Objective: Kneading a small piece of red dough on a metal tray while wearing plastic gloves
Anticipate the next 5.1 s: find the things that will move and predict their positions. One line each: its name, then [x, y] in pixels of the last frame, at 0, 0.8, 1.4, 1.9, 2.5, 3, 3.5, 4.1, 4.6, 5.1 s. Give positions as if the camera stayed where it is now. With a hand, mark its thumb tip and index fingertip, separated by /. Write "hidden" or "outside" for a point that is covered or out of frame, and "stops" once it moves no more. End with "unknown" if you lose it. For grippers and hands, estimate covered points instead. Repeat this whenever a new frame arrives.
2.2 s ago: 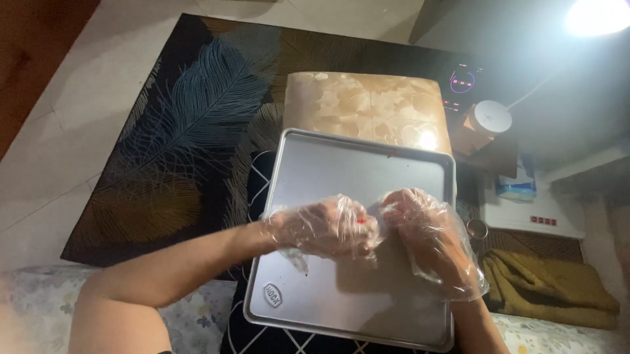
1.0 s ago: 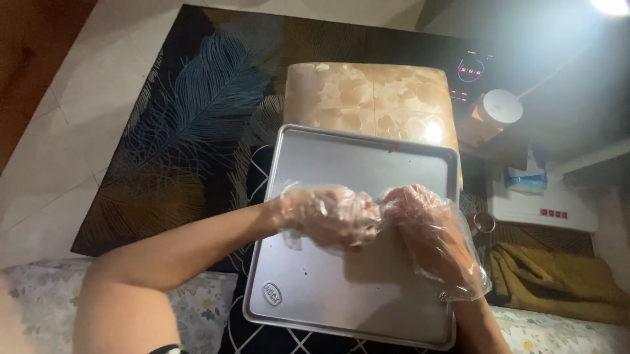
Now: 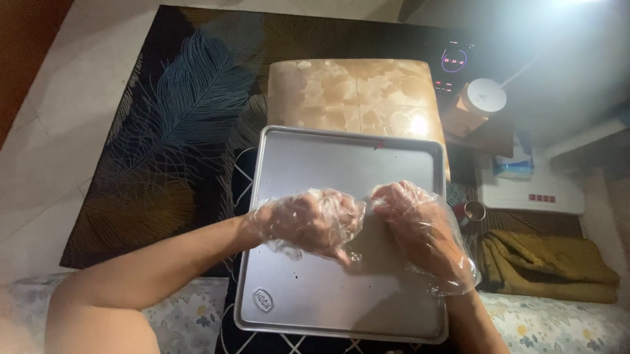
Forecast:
red dough: hidden [338, 230] [342, 222] [346, 216] [338, 218] [332, 219] [329, 230] [323, 216] [345, 218] [341, 222]
left hand: [357, 233]/[347, 215] [352, 242]/[346, 216] [382, 230]/[366, 228] [350, 216]/[359, 209] [367, 208]/[354, 220] [345, 235]/[344, 219] [328, 233]/[307, 219] [328, 217]/[313, 197] [319, 211]/[308, 199] [311, 219]/[313, 213]
right hand: [384, 190]/[373, 201] [392, 190]/[365, 200] [398, 188]/[374, 186] [393, 190]/[378, 195] [376, 204]/[372, 202] [326, 233]/[330, 212] [327, 242]/[327, 227] [337, 230]/[328, 217] [359, 234]/[354, 215] [352, 250]/[340, 208]

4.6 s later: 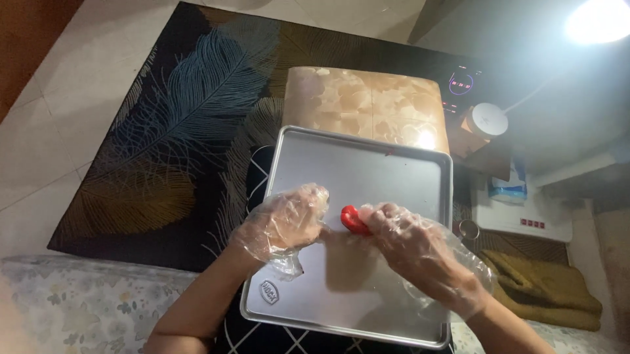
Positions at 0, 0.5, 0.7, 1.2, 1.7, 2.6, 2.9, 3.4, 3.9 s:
red dough: [354, 220] [356, 221] [356, 228] [340, 216] [358, 236] [356, 223] [340, 212] [342, 218] [344, 226]
left hand: [328, 212]/[317, 200] [324, 217]/[324, 212] [308, 193]/[313, 191] [335, 243]/[325, 209] [306, 199]/[314, 199] [325, 238]/[309, 203] [313, 211]/[303, 199] [329, 208]/[309, 194] [304, 192]/[306, 202]
right hand: [367, 237]/[363, 218] [368, 246]/[354, 208] [353, 252]/[336, 203] [327, 222]/[326, 207] [358, 249]/[347, 238] [354, 242]/[351, 221] [340, 224]/[341, 211] [335, 239]/[338, 219] [354, 242]/[346, 224]

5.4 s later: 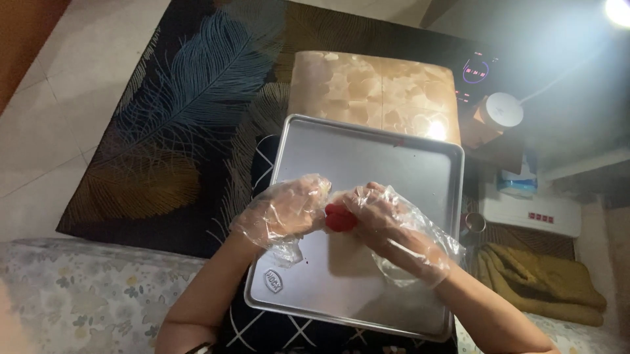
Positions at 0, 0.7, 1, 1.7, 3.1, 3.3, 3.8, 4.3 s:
red dough: [341, 217] [353, 229] [346, 228] [355, 240] [364, 233] [371, 234] [366, 228] [361, 221]
left hand: [333, 210]/[324, 197] [309, 195]/[316, 195] [313, 216]/[319, 204] [308, 207]/[321, 213] [321, 209]/[330, 202] [354, 229]/[369, 217] [372, 238]/[365, 239] [369, 246]/[371, 215]
right hand: [380, 200]/[356, 197] [346, 246]/[363, 189] [359, 224]/[347, 218] [370, 235]/[346, 219] [370, 227]/[351, 189] [414, 196]/[410, 150] [397, 199]/[388, 167] [393, 198]/[387, 170]

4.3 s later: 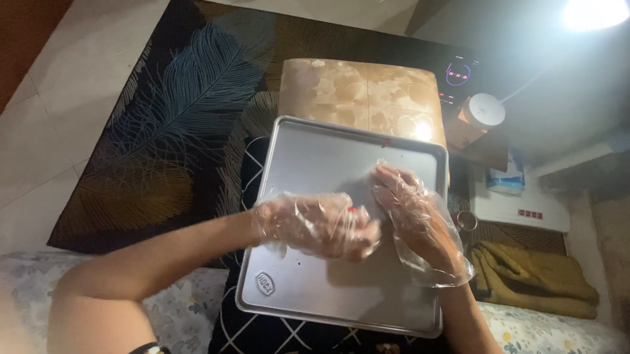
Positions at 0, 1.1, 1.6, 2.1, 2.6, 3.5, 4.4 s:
red dough: [352, 216] [359, 225] hidden hidden hidden [365, 225] [358, 210]
left hand: [362, 241]/[362, 210] [352, 244]/[346, 227] [370, 217]/[369, 213] [379, 226]/[372, 220] [375, 219]/[358, 216] [338, 202]/[364, 200] [304, 215]/[322, 200]
right hand: [382, 192]/[375, 165] [378, 197]/[374, 171] [382, 193]/[378, 169] [382, 201]/[377, 176] [379, 195]/[370, 174] [397, 189]/[389, 172] [344, 221]/[330, 201]

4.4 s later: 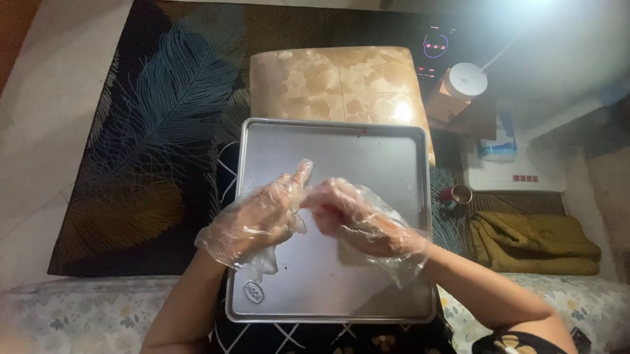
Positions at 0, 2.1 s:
red dough: [332, 210] [322, 219]
left hand: [284, 219]/[300, 201] [288, 188]/[309, 179]
right hand: [318, 225]/[303, 205] [356, 236]/[316, 214]

